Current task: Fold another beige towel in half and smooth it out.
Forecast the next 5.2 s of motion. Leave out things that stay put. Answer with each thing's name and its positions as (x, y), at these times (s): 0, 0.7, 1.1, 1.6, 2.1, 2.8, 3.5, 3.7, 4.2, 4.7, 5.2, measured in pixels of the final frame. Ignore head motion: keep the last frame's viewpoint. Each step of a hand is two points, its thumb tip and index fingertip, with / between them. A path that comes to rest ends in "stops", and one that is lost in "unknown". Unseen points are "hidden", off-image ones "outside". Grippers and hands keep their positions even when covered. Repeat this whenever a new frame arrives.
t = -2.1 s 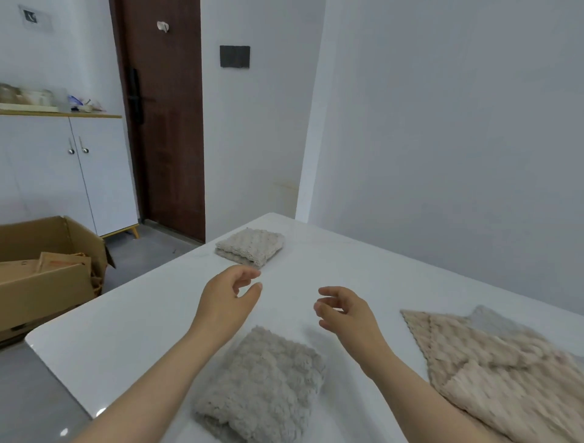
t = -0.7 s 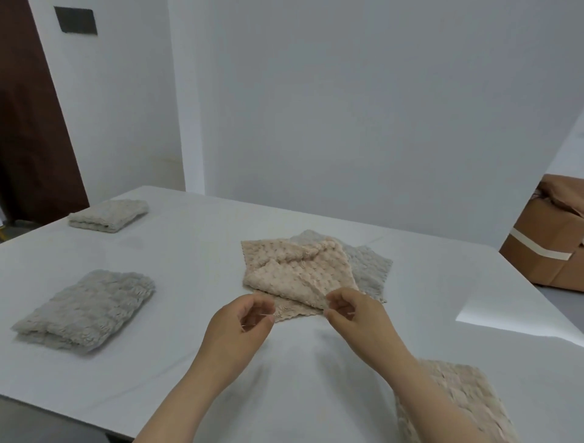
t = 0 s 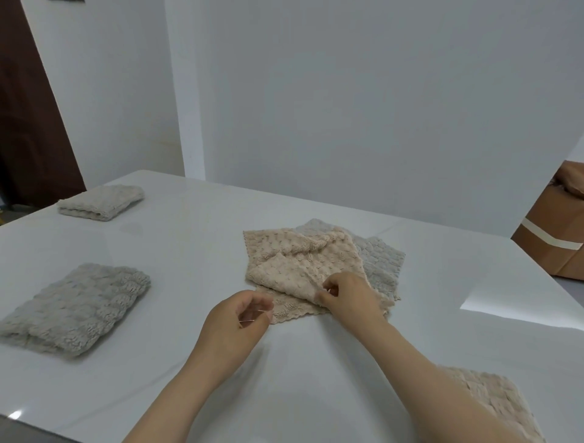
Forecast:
beige textured towel: (306, 264) (305, 274) (308, 310) (306, 373) (291, 374) (299, 357) (327, 312) (328, 343) (313, 379) (309, 392) (305, 427)
left hand: (269, 313)/(275, 303) (255, 296)/(262, 285) (272, 301)/(272, 271) (304, 358)/(304, 331) (245, 314)/(217, 323) (190, 301)/(187, 309) (133, 178)/(151, 218) (119, 184)/(149, 215) (207, 275)/(206, 302) (244, 294)/(248, 322) (273, 337)/(289, 343)
right hand: (319, 290)/(323, 295) (328, 247)/(319, 247) (312, 274)/(302, 278) (318, 292)/(306, 297) (344, 350)/(364, 347) (428, 282)/(426, 297) (534, 194)/(527, 207) (547, 207)/(525, 218) (420, 287)/(415, 289) (384, 314)/(372, 312) (322, 341)/(312, 346)

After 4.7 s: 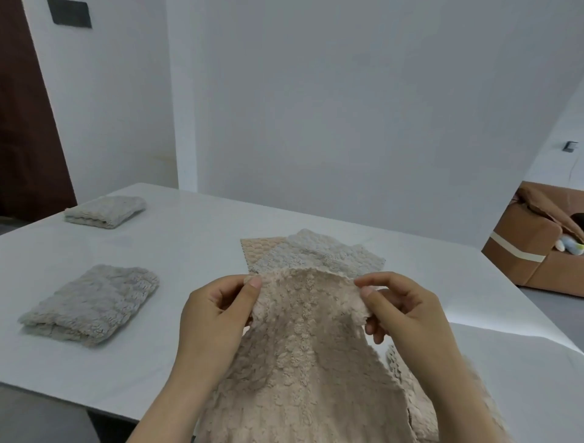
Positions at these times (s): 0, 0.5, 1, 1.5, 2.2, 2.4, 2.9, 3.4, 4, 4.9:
beige textured towel: (306, 365) (301, 391) (295, 399) (294, 401) (295, 403) (295, 404) (276, 396) (254, 371) (258, 372) (276, 388)
left hand: (257, 277)/(260, 300) (281, 307)/(294, 311) (283, 327)/(287, 317) (286, 324)/(298, 321) (287, 331)/(305, 331) (285, 328)/(302, 332) (265, 308)/(276, 313) (223, 275)/(234, 283) (230, 268)/(241, 278) (275, 312)/(281, 311)
right hand: (364, 291)/(356, 289) (318, 309)/(312, 311) (310, 319)/(298, 310) (293, 323)/(296, 328) (291, 324)/(294, 326) (290, 325)/(294, 328) (315, 309)/(315, 307) (333, 294)/(334, 296) (340, 297)/(339, 268) (288, 304)/(294, 305)

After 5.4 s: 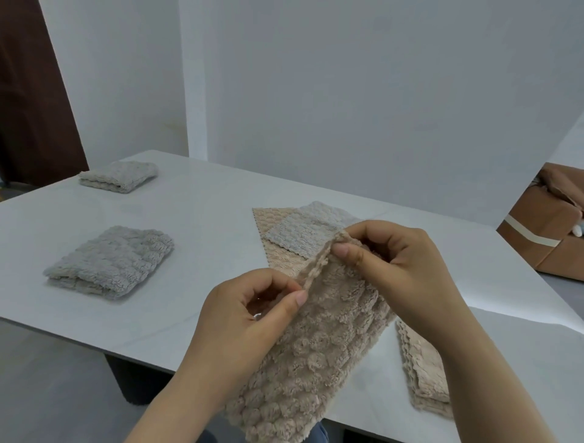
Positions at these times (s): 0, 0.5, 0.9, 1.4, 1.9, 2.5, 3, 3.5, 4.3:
beige textured towel: (310, 340) (324, 337) (333, 333) (332, 335) (323, 337) (315, 340) (305, 337) (306, 328) (304, 336)
left hand: (308, 294)/(305, 296) (293, 315)/(297, 326) (282, 334)/(274, 346) (261, 323)/(223, 356) (245, 312)/(237, 332) (229, 311)/(230, 311) (217, 291)/(219, 297) (233, 279)/(232, 281) (294, 293)/(291, 289)
right hand: (333, 248)/(335, 256) (357, 238)/(357, 244) (395, 228)/(390, 228) (406, 242)/(404, 244) (405, 259)/(403, 260) (399, 269)/(397, 272) (394, 273)/(392, 278) (389, 278)/(390, 289) (316, 299)/(326, 291)

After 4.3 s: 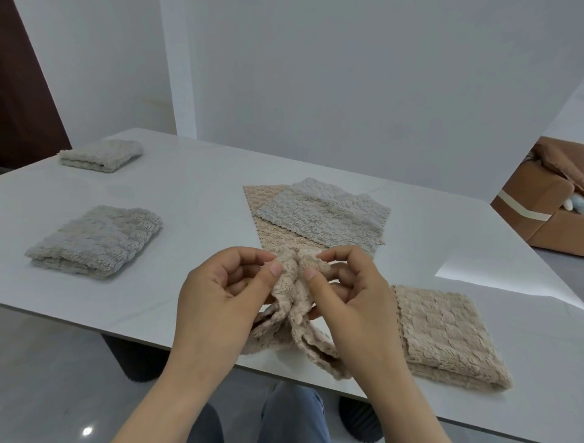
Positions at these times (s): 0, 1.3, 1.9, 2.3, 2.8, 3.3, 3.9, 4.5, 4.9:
beige textured towel: (294, 306) (281, 313) (280, 337) (284, 335) (269, 326) (270, 320) (274, 287) (271, 250) (261, 205)
left hand: (283, 263)/(279, 260) (269, 275)/(267, 266) (280, 269)/(281, 260) (295, 292)/(292, 262) (264, 283)/(269, 252) (241, 272)/(255, 264) (247, 277)/(255, 233) (242, 255)/(239, 198) (241, 206)/(230, 170)
right hand: (306, 269)/(316, 261) (278, 282)/(294, 272) (277, 277)/(289, 273) (281, 272)/(293, 270) (301, 286)/(307, 283) (312, 273)/(319, 279) (300, 280)/(287, 273) (295, 235)/(293, 235) (283, 196)/(283, 204)

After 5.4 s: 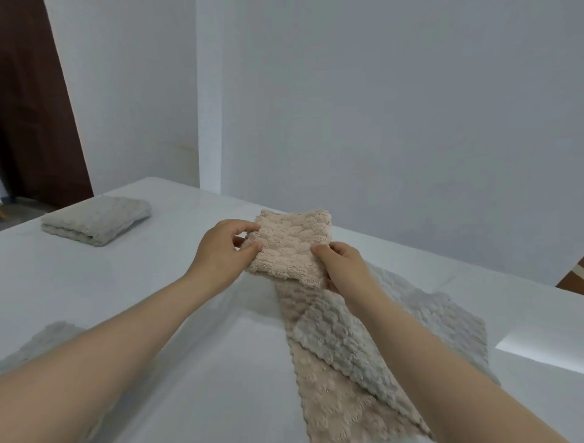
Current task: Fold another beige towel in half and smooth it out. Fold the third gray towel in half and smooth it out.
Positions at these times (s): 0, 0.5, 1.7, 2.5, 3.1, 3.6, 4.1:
beige textured towel: (289, 247) (282, 225) stops
gray textured towel: (383, 329) (383, 329) (383, 329) (383, 329) (384, 325) (383, 322) (390, 315)
left hand: (261, 241)/(262, 226) (262, 216)/(262, 208) (288, 264)/(299, 254) outside outside outside (443, 426)/(432, 386)
right hand: (313, 245)/(314, 259) (298, 224)/(300, 231) (363, 281)/(363, 268) outside outside outside/(478, 439) (530, 439)/(509, 431)

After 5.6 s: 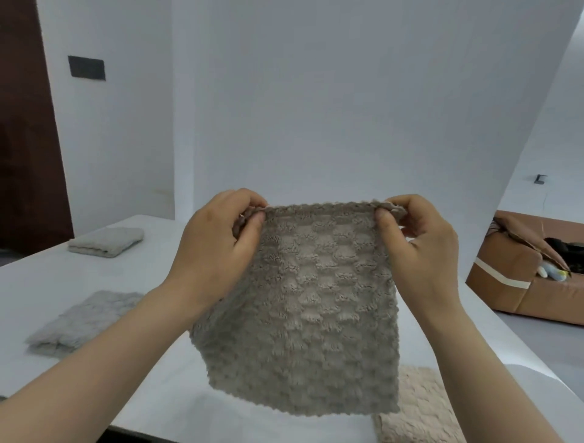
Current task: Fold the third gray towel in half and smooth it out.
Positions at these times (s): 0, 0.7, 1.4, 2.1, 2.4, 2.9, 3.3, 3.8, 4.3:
gray textured towel: (306, 311) (293, 401) (273, 403) (267, 419) (267, 421) (264, 421) (262, 420) (264, 422) (263, 426)
left hand: (259, 212)/(266, 210) (212, 320)/(200, 336) (225, 319)/(230, 321) (247, 336)/(250, 321) (243, 337)/(246, 330) (239, 336)/(243, 327) (242, 337)/(245, 331) stops
right hand: (382, 209)/(376, 212) (355, 303)/(353, 310) (300, 314)/(298, 329) (268, 341)/(260, 309) (270, 346)/(259, 325) (261, 358)/(255, 324) (255, 335)/(261, 334) (252, 333)/(260, 339) (250, 334)/(258, 340)

